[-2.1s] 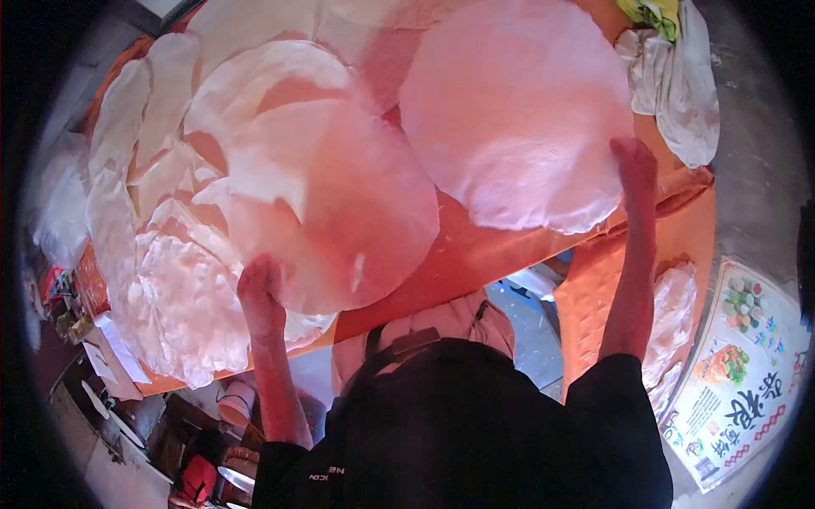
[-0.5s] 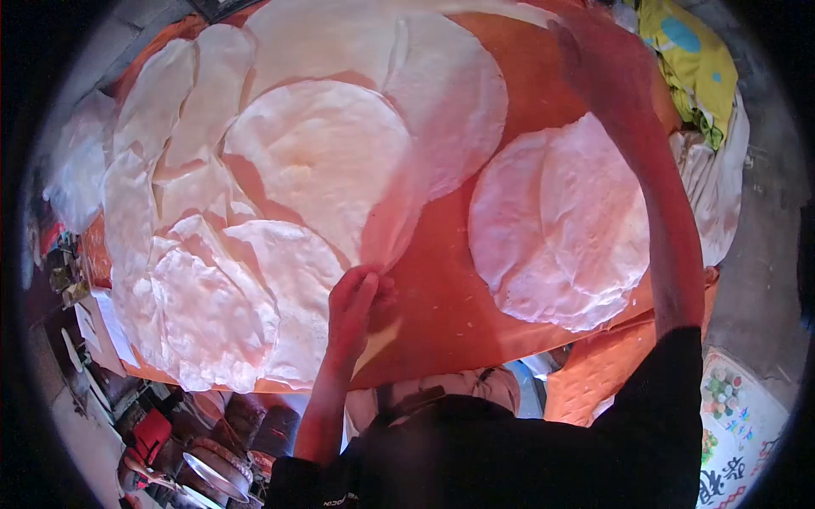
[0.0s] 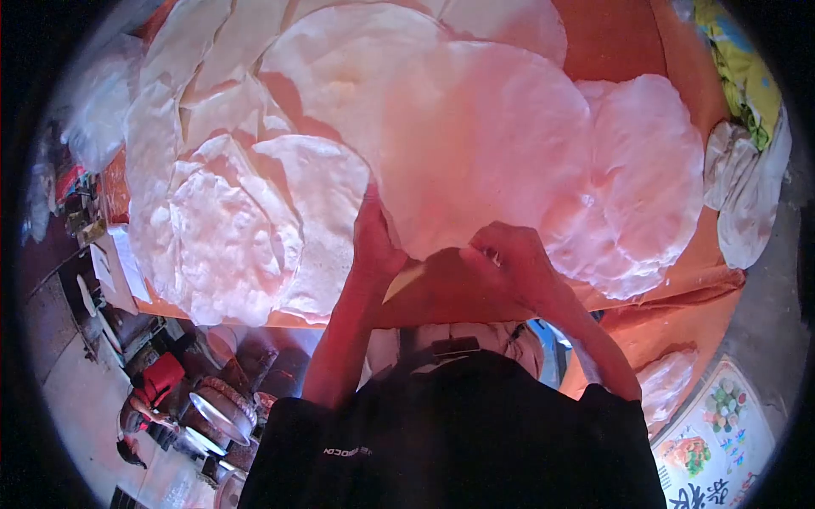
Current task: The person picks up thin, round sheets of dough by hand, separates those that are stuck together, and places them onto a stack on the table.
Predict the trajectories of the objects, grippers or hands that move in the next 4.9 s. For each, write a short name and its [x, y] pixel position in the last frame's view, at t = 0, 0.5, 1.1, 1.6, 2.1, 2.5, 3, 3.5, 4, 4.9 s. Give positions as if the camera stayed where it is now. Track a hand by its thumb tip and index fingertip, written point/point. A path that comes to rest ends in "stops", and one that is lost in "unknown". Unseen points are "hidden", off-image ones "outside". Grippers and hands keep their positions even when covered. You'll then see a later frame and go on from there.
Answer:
thin round dough sheet: [478, 140] [500, 139] [529, 152] [644, 151] hidden hidden hidden hidden hidden hidden
thin round dough sheet: hidden hidden [433, 196] [443, 152] [630, 150] [638, 179] stops
thin round dough sheet: [346, 79] [346, 79] [346, 79] [346, 79] [346, 79] [346, 79] [338, 120] [493, 134] [460, 189] [464, 183]
left hand: [381, 185]/[408, 166] [404, 185]/[432, 181] [383, 180]/[389, 171] [365, 193]/[373, 176] [390, 211]/[397, 199] [415, 264]/[421, 253] [411, 269]/[423, 262] [423, 224]/[462, 228] [353, 216]/[386, 193] [388, 221]/[424, 217]
right hand: [471, 259]/[480, 247] [429, 224]/[452, 178] [541, 170]/[536, 172] [645, 183]/[672, 173] [738, 211]/[740, 193] [465, 155]/[465, 154] [348, 155]/[364, 169] [554, 73]/[545, 31] [526, 231]/[544, 201] [419, 263]/[431, 244]

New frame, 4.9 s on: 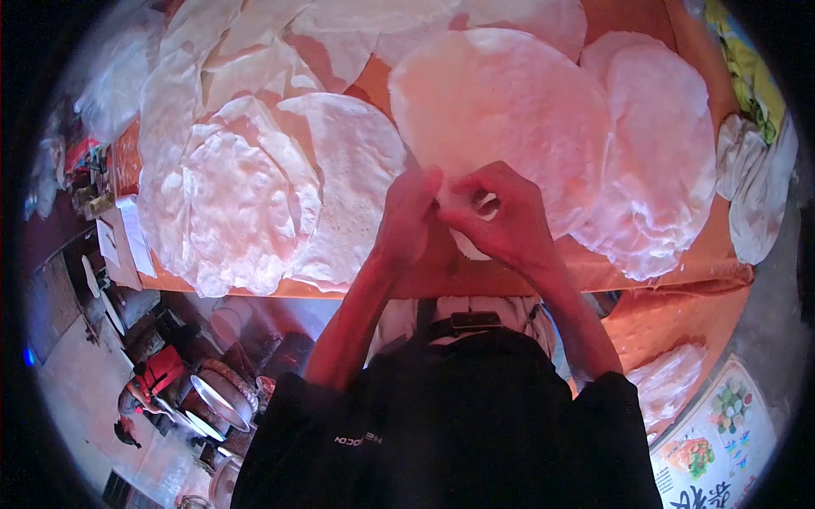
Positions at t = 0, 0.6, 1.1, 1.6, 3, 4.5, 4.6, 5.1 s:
thin round dough sheet: [499, 127] [513, 123] [657, 157] [678, 155] hidden hidden hidden hidden
thin round dough sheet: hidden hidden [469, 145] [494, 136] [651, 45] [651, 45] [651, 45] hidden
thin round dough sheet: [528, 18] [528, 18] [528, 18] [528, 18] [528, 18] [647, 157] [638, 134] [638, 134]
left hand: [421, 164]/[456, 164] [455, 179]/[461, 180] [358, 185]/[375, 174] [404, 178]/[412, 167] [381, 175]/[399, 166] [396, 190]/[410, 182] [391, 195]/[403, 187] [386, 195]/[399, 188]
right hand: [451, 208]/[463, 190] [489, 184]/[499, 178] [740, 225]/[740, 226] [457, 207]/[461, 198] [649, 183]/[631, 203] [559, 231]/[559, 194] [559, 218]/[571, 176] [484, 2]/[491, 4]

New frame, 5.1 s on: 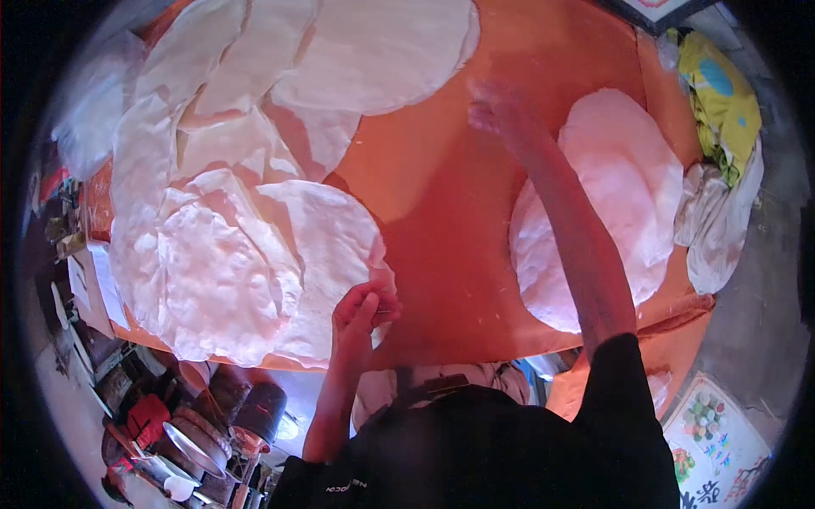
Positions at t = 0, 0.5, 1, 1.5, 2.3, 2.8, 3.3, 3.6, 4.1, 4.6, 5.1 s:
thin round dough sheet: [379, 53] [391, 48] [438, 162] [442, 163] [519, 123] stops
thin round dough sheet: hidden hidden hidden hidden [441, 193] [637, 196] [599, 196] [599, 196] hidden hidden hidden
thin round dough sheet: [331, 255] [331, 255] [331, 255] [331, 255] [331, 255] [331, 255] [331, 255] [328, 298] [426, 281] [567, 247] [567, 247]
thin round dough sheet: hidden hidden hidden hidden hidden hidden hidden hidden [269, 259] [274, 253] [359, 225]
thin round dough sheet: [219, 282] [219, 282] [219, 282] [219, 282] [219, 282] [219, 282] [219, 282] [219, 282] [219, 282] [211, 305] [254, 321]
left hand: [371, 296]/[381, 286] [360, 268]/[383, 260] [369, 225]/[397, 206] [390, 227]/[395, 226] [358, 259]/[392, 235] [362, 306]/[379, 290] [381, 365]/[392, 357] [313, 386]/[329, 382] [245, 355]/[261, 343] [243, 362]/[251, 352] [275, 394]/[290, 389]
right hand: [471, 92]/[476, 90] [461, 26]/[459, 20] [447, 266]/[468, 265] [423, 224]/[428, 226] [416, 286]/[426, 262] [710, 269]/[706, 267] [418, 311]/[421, 292] [358, 324]/[360, 316] [531, 303]/[529, 294] [493, 298]/[494, 283] [364, 303]/[362, 301]

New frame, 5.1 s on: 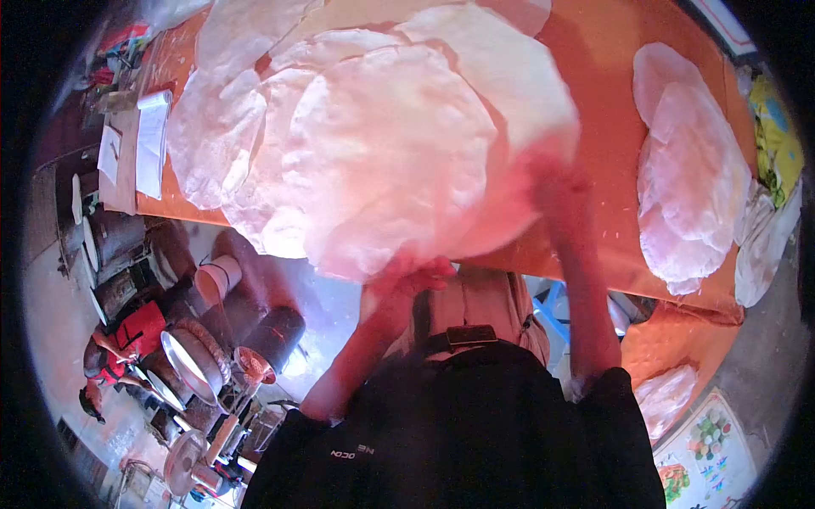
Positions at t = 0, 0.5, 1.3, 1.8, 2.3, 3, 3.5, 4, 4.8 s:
thin round dough sheet: [509, 115] [650, 153] [698, 177] [698, 177] [698, 177] hidden hidden hidden hidden
thin round dough sheet: [388, 159] [521, 182] [545, 185] [553, 184] [573, 187] [727, 213] [737, 240] [737, 240] hidden
thin round dough sheet: hidden hidden hidden hidden hidden [536, 178] [549, 177] [548, 172] [721, 186]
left hand: [398, 251]/[421, 248] [547, 253]/[545, 244] [468, 218]/[477, 220] [489, 216]/[491, 209] [489, 213]/[496, 208] [448, 214]/[449, 204] [501, 203]/[503, 202] [458, 180]/[475, 190] [485, 197]/[496, 188]
right hand: [533, 167]/[526, 168] [736, 176]/[733, 173] [492, 243]/[501, 230] [500, 246]/[500, 234] [526, 215]/[534, 217] [778, 251]/[777, 246] [585, 241]/[587, 227] [521, 217]/[521, 217] [658, 219]/[653, 209]

